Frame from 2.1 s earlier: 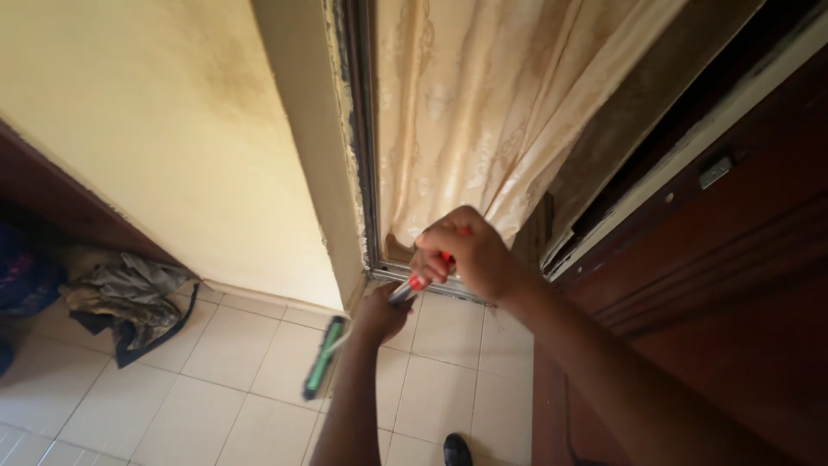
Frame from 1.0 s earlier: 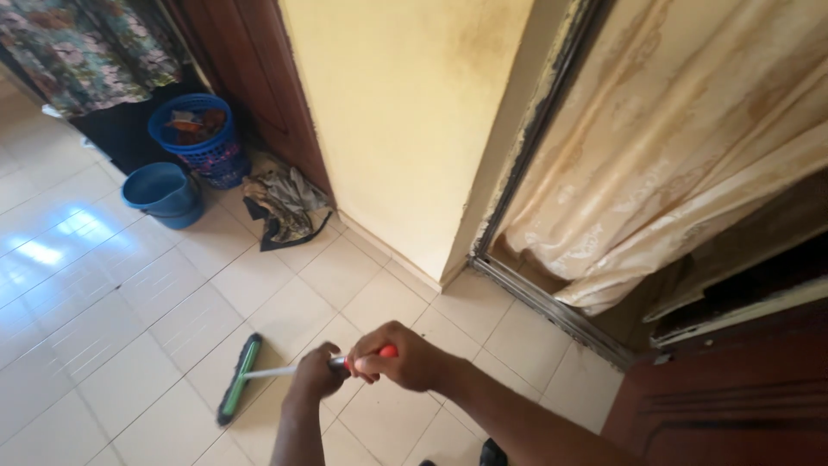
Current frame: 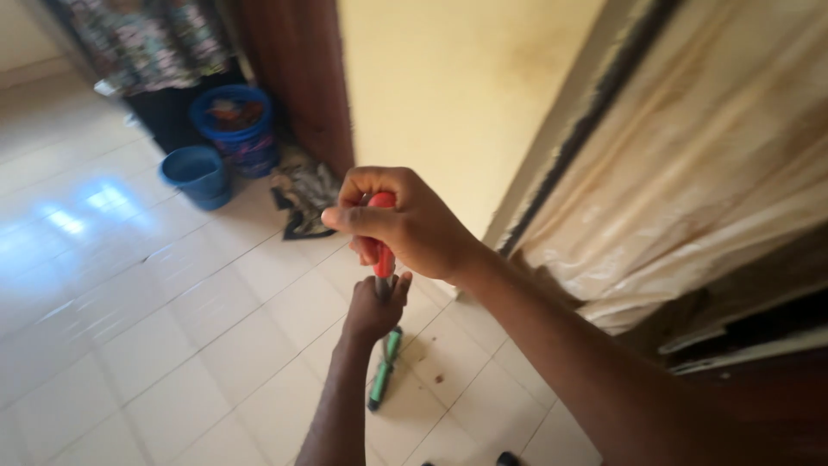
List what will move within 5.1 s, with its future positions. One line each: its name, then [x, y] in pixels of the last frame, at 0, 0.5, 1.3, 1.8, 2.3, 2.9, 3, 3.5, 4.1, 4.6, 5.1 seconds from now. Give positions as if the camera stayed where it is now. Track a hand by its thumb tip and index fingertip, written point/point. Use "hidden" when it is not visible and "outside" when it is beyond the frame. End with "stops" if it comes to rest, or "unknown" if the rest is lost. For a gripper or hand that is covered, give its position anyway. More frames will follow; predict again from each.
green-headed broom with metal pole and red grip: [384, 285] [338, 329] [608, 249] [649, 210] [548, 271] [672, 238] [672, 231] [545, 225] [534, 239] [612, 227] [524, 244]
left hand: [409, 275]/[397, 302] [353, 330]/[341, 312] [591, 267]/[580, 258] [606, 240]/[591, 247] [507, 290]/[504, 278] [640, 266]/[637, 265] [636, 261]/[633, 264] [525, 250]/[508, 221] [524, 256]/[518, 239] [575, 255]/[573, 245] [504, 261]/[504, 248]
right hand: [330, 219]/[350, 231] [366, 265]/[394, 304] [714, 144]/[733, 192] [765, 90]/[788, 139] [639, 209]/[660, 235] [765, 137]/[799, 175] [772, 119]/[801, 168] [611, 167]/[632, 193] [602, 222]/[603, 227] [664, 135]/[700, 165] [571, 219]/[580, 231]

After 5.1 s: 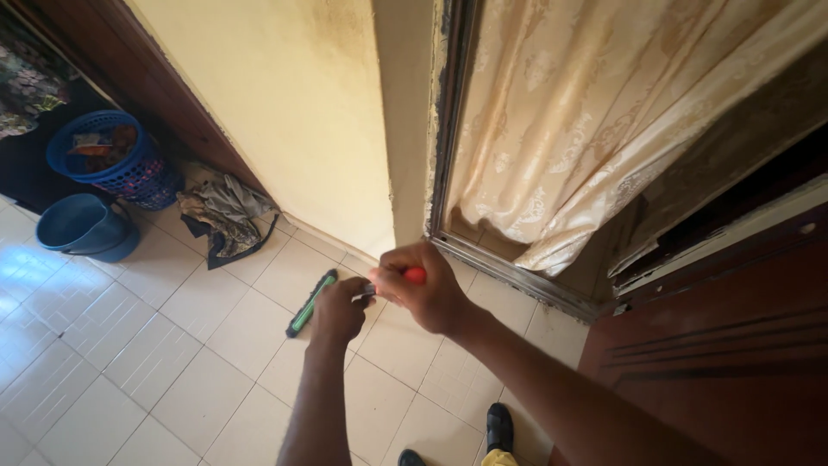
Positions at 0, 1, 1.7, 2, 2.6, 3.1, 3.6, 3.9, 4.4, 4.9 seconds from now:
green-headed broom with metal pole and red grip: [366, 291] [283, 320] [255, 357] [271, 336] [302, 387] [435, 272] [379, 211] [349, 196] [314, 196] [306, 202]
left hand: [372, 299]/[370, 284] [306, 322]/[303, 305] [283, 359]/[273, 348] [309, 331]/[305, 321] [321, 394]/[308, 377] [441, 289]/[428, 284] [384, 236]/[377, 233] [352, 221]/[349, 216] [320, 213]/[323, 205] [314, 228]/[322, 216]
right hand: [378, 272]/[393, 281] [229, 275]/[252, 301] [207, 314]/[234, 330] [139, 272]/[212, 283] [264, 341]/[323, 355] [385, 177]/[446, 197] [347, 97]/[396, 130] [361, 127]/[391, 148] [330, 183]/[344, 199] [331, 174]/[336, 200]

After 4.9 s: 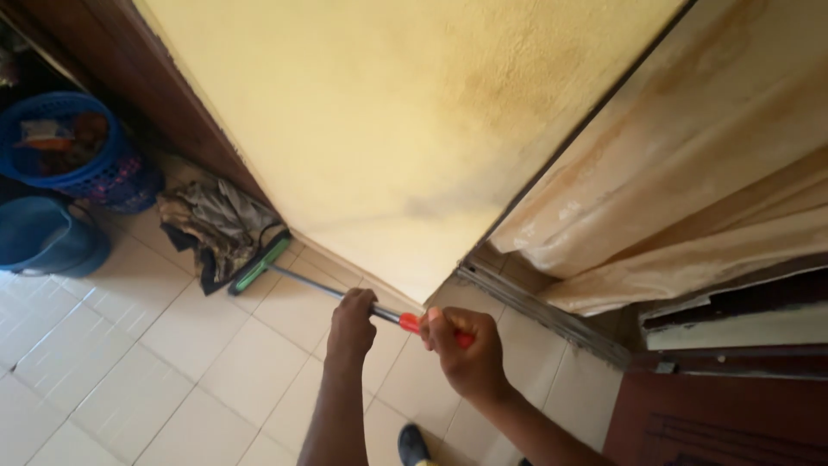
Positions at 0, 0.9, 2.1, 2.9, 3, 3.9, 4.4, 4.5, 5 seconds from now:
green-headed broom with metal pole and red grip: [369, 308] [405, 316] [447, 334] [392, 335] [409, 347] [543, 330] [551, 327] [544, 339] [568, 314]
left hand: [363, 318]/[374, 303] [392, 323]/[401, 314] [428, 333]/[440, 324] [380, 335]/[391, 312] [398, 339]/[410, 320] [495, 318]/[488, 302] [518, 321]/[503, 306] [517, 322]/[506, 313] [537, 332]/[529, 311]
right hand: [433, 309]/[438, 348] [482, 313]/[500, 351] [536, 283]/[555, 337] [424, 359]/[440, 381] [452, 371]/[473, 397] [644, 390]/[647, 386] [609, 353]/[614, 355] [604, 360]/[603, 360] [650, 329]/[661, 333]

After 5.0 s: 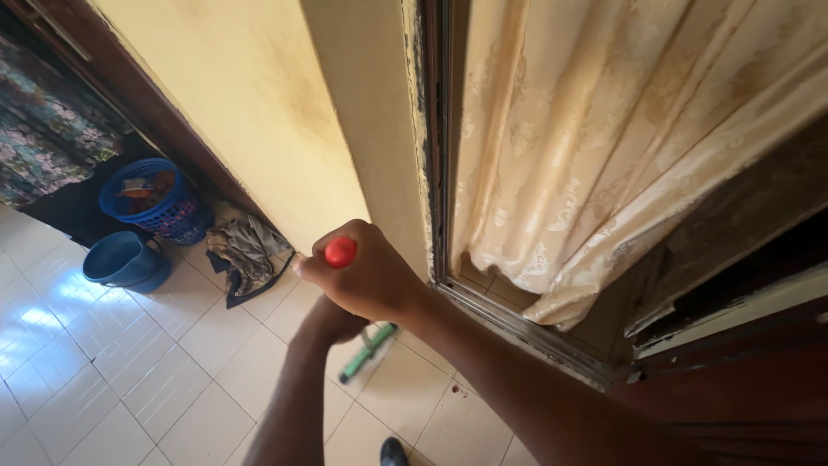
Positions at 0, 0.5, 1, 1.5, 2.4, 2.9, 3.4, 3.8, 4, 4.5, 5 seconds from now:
green-headed broom with metal pole and red grip: [349, 285] [356, 338] [337, 348] [188, 403] [229, 444] outside outside outside [290, 465] [272, 435] [389, 410]
left hand: [374, 316]/[373, 299] [373, 339]/[373, 328] [380, 366]/[387, 330] [254, 388]/[259, 381] [278, 433]/[274, 404] outside/[191, 455] outside/[249, 450] [335, 449]/[338, 432] [358, 423]/[368, 404] [323, 410]/[330, 409] [411, 393]/[422, 376]
right hand: [309, 267]/[335, 275] [339, 343]/[353, 357] [290, 344]/[312, 338] [47, 436]/[104, 458] [148, 448]/[167, 443] outside outside [246, 459]/outside [196, 437]/outside [215, 379]/[241, 432] [402, 334]/[424, 384]

